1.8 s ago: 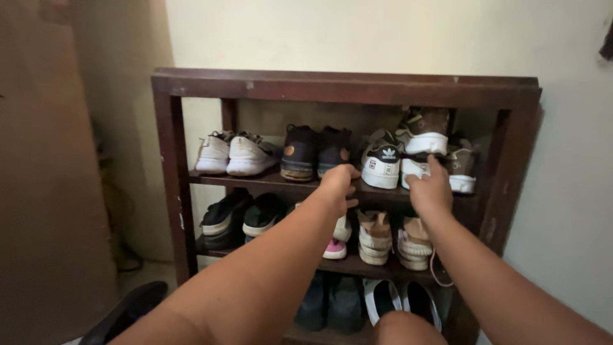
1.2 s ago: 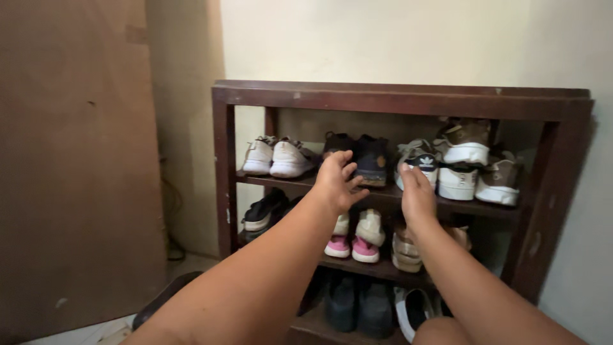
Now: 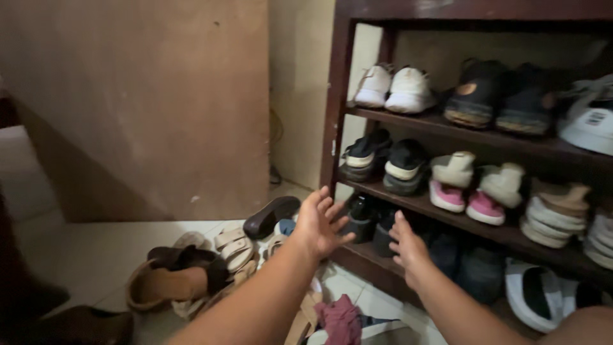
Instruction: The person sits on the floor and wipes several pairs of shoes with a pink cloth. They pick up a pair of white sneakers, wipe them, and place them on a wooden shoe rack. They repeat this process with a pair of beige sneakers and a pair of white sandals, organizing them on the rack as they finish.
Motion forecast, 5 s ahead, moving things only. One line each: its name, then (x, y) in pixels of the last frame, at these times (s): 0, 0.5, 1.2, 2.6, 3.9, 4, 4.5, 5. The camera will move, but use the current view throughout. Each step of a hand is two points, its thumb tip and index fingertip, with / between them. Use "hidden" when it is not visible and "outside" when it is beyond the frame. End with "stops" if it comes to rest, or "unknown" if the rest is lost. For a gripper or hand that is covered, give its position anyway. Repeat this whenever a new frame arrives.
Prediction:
pink cloth: (339, 319) (327, 323) (323, 314) (188, 317) (199, 309) (198, 310) (201, 308) (200, 291)
white knit sneaker with shiny orange heel patch: hidden hidden (261, 272) (261, 272) (267, 270) (269, 270) (279, 275) (278, 266)
left hand: (324, 189)/(331, 198) (290, 241)/(297, 248) (266, 304)/(272, 309) (169, 318)/(181, 315) (192, 303)/(188, 305) (193, 303)/(192, 305) (191, 286)/(188, 287) (195, 260)/(189, 259)
right hand: (399, 216)/(395, 227) (336, 328)/(339, 318) (320, 342)/(325, 331) (257, 329)/(257, 330) (276, 278)/(282, 267) (280, 277)/(284, 268) (294, 267)/(293, 264) (291, 255)/(290, 252)

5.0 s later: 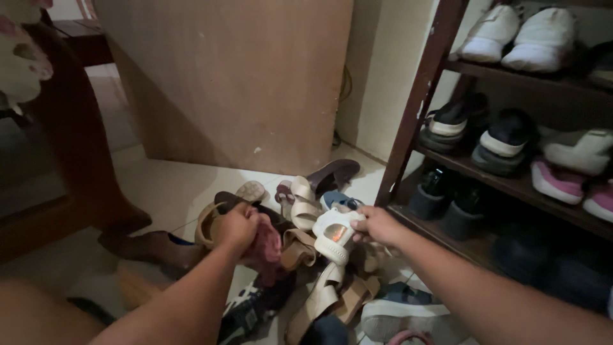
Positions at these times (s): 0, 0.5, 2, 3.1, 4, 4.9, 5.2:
pink cloth: (265, 246) (309, 206) (360, 221) (364, 235) (423, 145) (418, 194) (406, 206)
white knit sneaker with shiny orange heel patch: (336, 233) (361, 234) (407, 262) (405, 244) (425, 250) (379, 183) (396, 177)
left hand: (255, 213)/(249, 211) (291, 166)/(283, 169) (348, 196)/(359, 189) (366, 208)/(366, 205) (444, 190)/(428, 142) (406, 218)/(400, 192) (397, 239)/(394, 209)
right hand: (352, 223)/(350, 220) (373, 225)/(370, 207) (418, 268)/(413, 242) (412, 240)/(389, 212) (430, 194)/(408, 195) (420, 201)/(407, 188) (426, 190)/(410, 177)

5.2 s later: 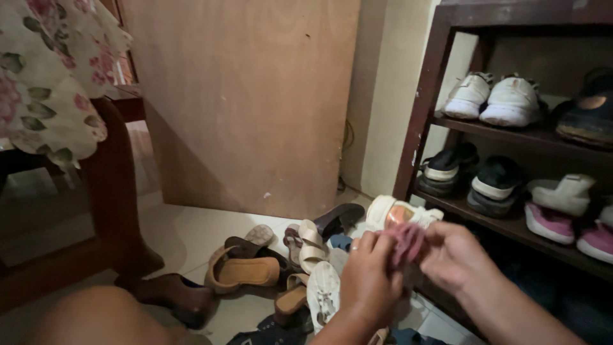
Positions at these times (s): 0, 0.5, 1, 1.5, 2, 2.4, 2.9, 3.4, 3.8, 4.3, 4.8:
pink cloth: (405, 243) (370, 318) (402, 268) (366, 214) (395, 292) (360, 297) (352, 275) (355, 301) (354, 278) (340, 265) (359, 248)
white knit sneaker with shiny orange heel patch: (397, 218) (419, 212) (406, 221) (402, 277) (425, 264) (431, 274) (450, 277) (426, 310) (387, 268) (383, 266) (371, 278)
left hand: (399, 272)/(395, 246) (362, 296)/(362, 301) (390, 235)/(393, 233) (368, 202)/(368, 187) (396, 231)/(396, 223) (367, 255)/(360, 254) (359, 227)/(365, 247) (385, 250)/(377, 245) (360, 227)/(336, 222) (347, 217)/(340, 223) (363, 250)/(364, 246)
right hand: (423, 230)/(409, 219) (459, 178)/(445, 174) (419, 213)/(408, 204) (415, 230)/(397, 244) (425, 203)/(414, 218) (427, 207)/(415, 226) (436, 218)/(454, 241) (395, 271)/(410, 283) (402, 289)/(403, 257) (411, 286)/(417, 269) (404, 290)/(392, 267)

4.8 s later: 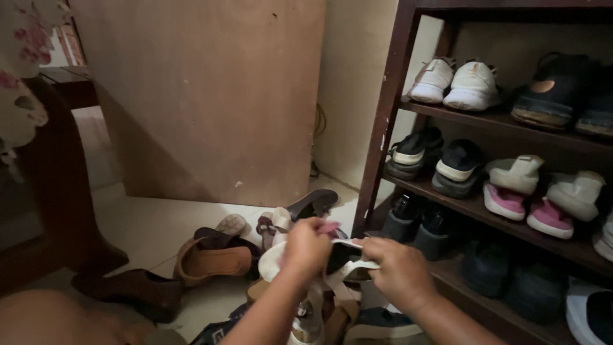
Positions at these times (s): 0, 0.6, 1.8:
pink cloth: (326, 230) (293, 237) (330, 241)
white knit sneaker with shiny orange heel patch: (337, 259) (333, 262) (354, 263)
left hand: (329, 232)/(331, 229) (302, 241)/(305, 235) (331, 232)/(337, 233)
right hand: (369, 269)/(357, 247) (371, 270)/(365, 256) (364, 268)/(367, 264)

